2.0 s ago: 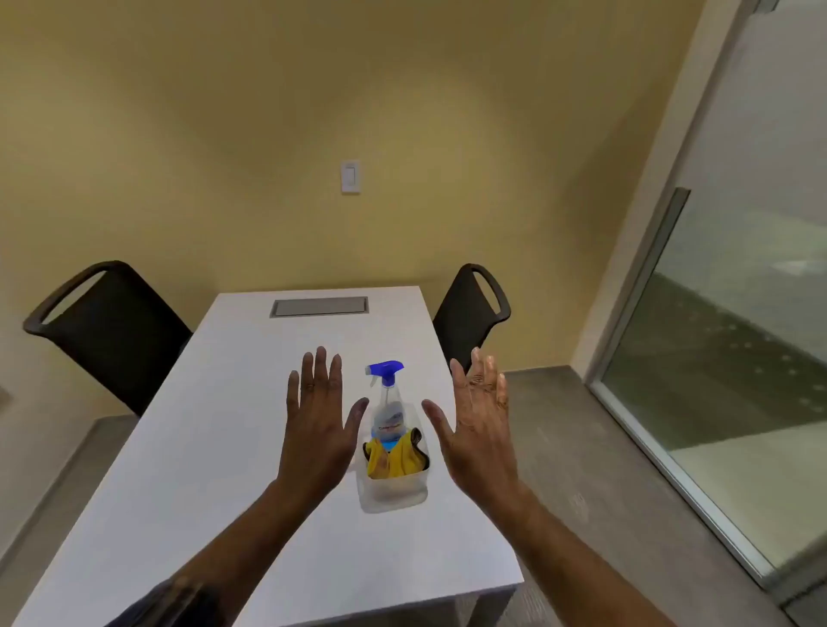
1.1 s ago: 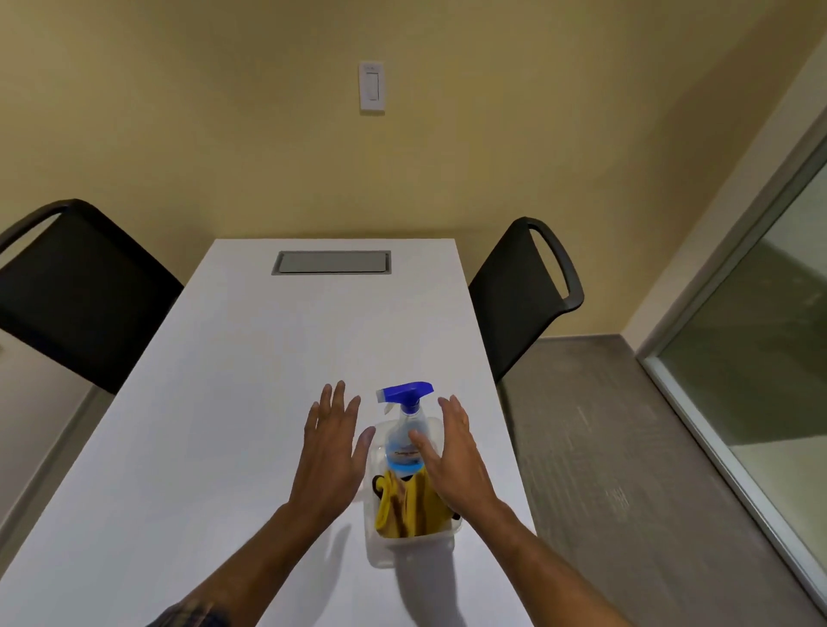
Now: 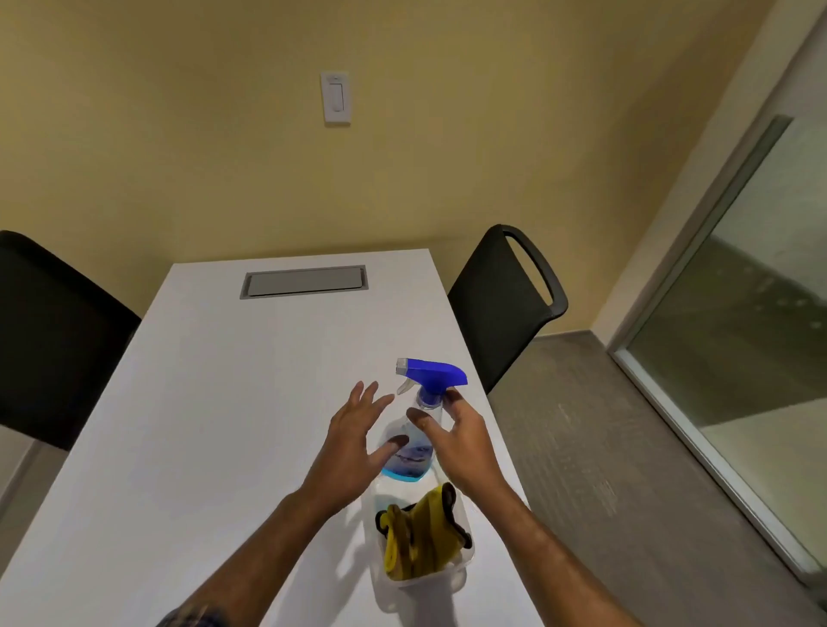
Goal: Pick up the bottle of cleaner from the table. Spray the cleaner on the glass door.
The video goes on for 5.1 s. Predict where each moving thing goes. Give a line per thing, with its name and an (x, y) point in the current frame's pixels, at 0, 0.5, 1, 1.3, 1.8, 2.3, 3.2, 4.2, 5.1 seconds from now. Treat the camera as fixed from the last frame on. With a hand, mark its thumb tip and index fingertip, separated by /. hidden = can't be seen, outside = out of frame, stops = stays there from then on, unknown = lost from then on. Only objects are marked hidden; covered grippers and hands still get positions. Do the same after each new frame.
spray bottle with blue trigger head: (417, 429) (507, 413) outside outside hidden hidden hidden hidden hidden
left hand: (405, 434)/(392, 387) (502, 445)/(505, 405) outside outside unknown
right hand: (412, 408)/(428, 386) (507, 379)/(527, 354) outside unknown

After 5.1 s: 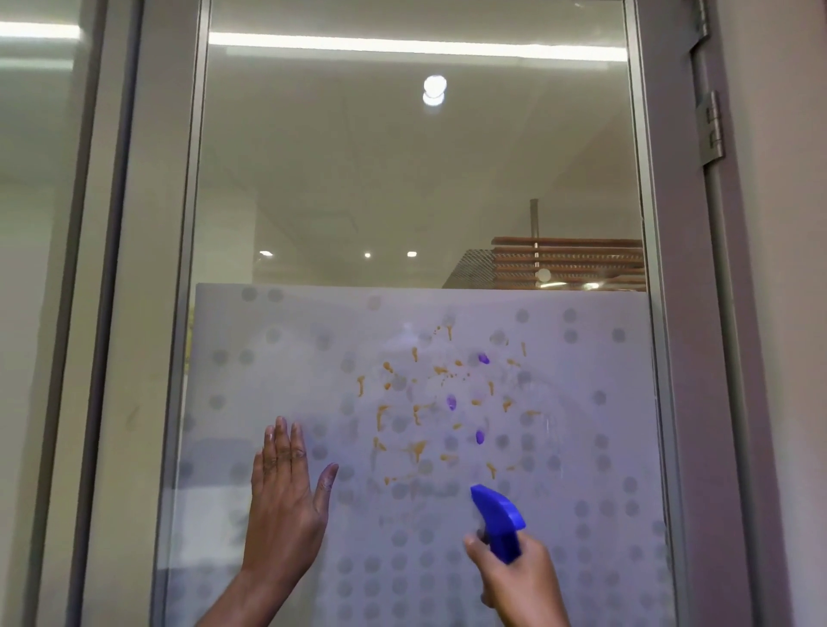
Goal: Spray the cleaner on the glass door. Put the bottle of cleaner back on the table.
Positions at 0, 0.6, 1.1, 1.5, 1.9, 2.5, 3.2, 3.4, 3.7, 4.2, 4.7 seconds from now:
spray bottle with blue trigger head: (501, 548) (574, 555) outside outside hidden hidden hidden hidden hidden hidden hidden
left hand: (332, 469)/(293, 424) (371, 495)/(354, 453) outside outside unknown
right hand: (465, 548)/(476, 560) (537, 440)/(536, 439) (496, 556)/(486, 548) outside unknown

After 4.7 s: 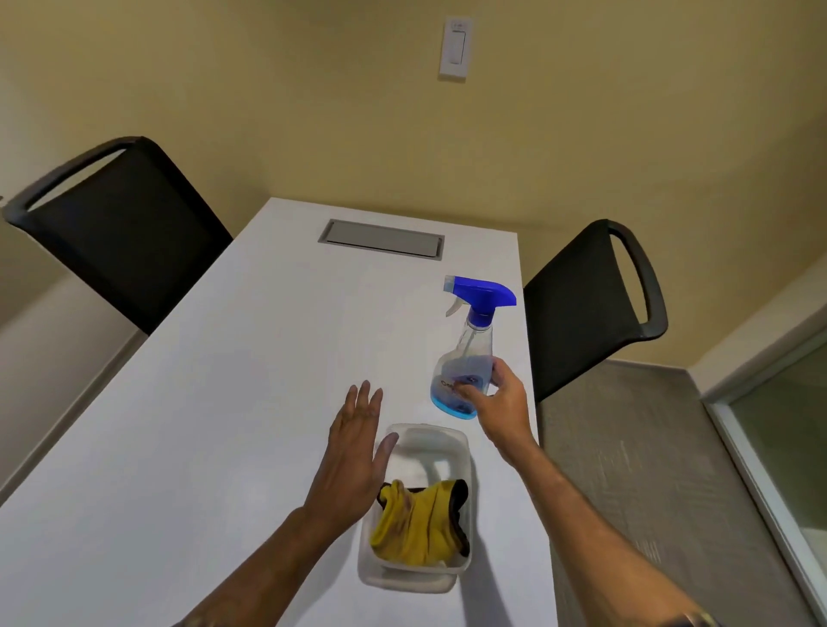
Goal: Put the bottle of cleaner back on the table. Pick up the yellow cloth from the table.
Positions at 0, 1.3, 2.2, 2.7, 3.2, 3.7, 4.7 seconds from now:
spray bottle with blue trigger head: (468, 353) (436, 371) stops
yellow cloth with black trim: (421, 524) (421, 524) (421, 524) (418, 526) (418, 526) (429, 512) (525, 512)
left hand: (394, 432)/(377, 386) (397, 464)/(387, 424) (417, 540)/(391, 461) (419, 542)/(389, 462) (419, 544)/(389, 462) (417, 518)/(390, 456) (449, 422)/(461, 416)
right hand: (460, 381)/(475, 360) (429, 392)/(441, 372) (426, 488)/(425, 465) (418, 519)/(424, 483) (417, 506)/(423, 486) (433, 500)/(434, 475) (510, 469)/(511, 436)

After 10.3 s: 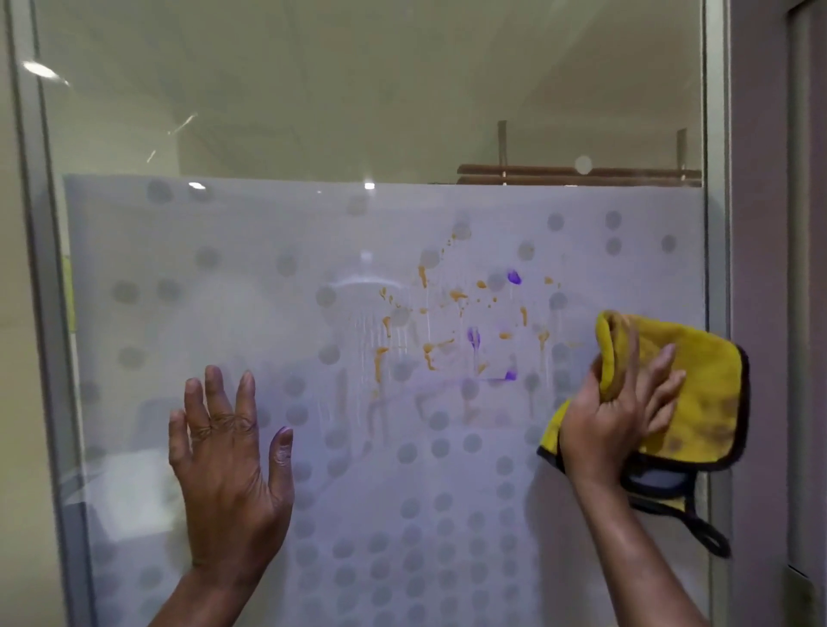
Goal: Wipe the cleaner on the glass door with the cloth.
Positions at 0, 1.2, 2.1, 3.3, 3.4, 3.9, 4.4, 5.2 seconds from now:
yellow cloth with black trim: (659, 401) (605, 267) (428, 548) (317, 344) (301, 403) (457, 622) (655, 457) (346, 394)
left hand: (275, 422)/(235, 375) (286, 423)/(239, 373) (261, 434)/(204, 378) (200, 448)/(148, 391) (158, 443)/(111, 393) (259, 447)/(199, 397) (268, 443)/(216, 392) (230, 471)/(263, 419)
right hand: (587, 367)/(626, 331) (524, 239)/(560, 188) (385, 535)/(394, 483) (271, 415)/(233, 335) (256, 480)/(216, 399) outside/(398, 595) (578, 432)/(617, 385) (290, 440)/(268, 334)

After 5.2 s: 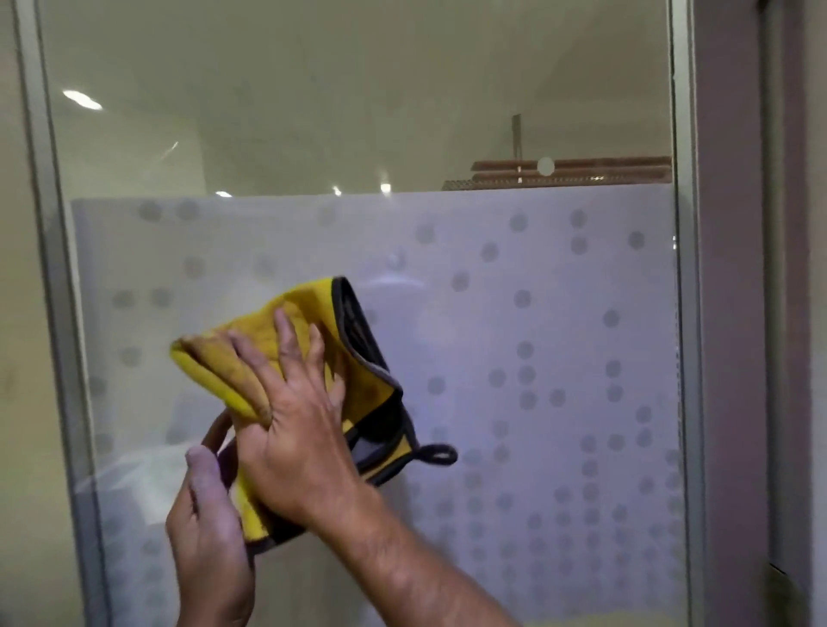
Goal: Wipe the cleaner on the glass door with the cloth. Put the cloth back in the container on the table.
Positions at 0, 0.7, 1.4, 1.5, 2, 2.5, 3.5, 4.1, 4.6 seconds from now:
yellow cloth with black trim: (304, 388) outside outside hidden hidden hidden hidden hidden hidden
left hand: (187, 451)/(231, 409) (235, 576)/(293, 553) outside outside unknown
right hand: (250, 427)/(232, 334) (336, 623)/(361, 519) outside outside unknown

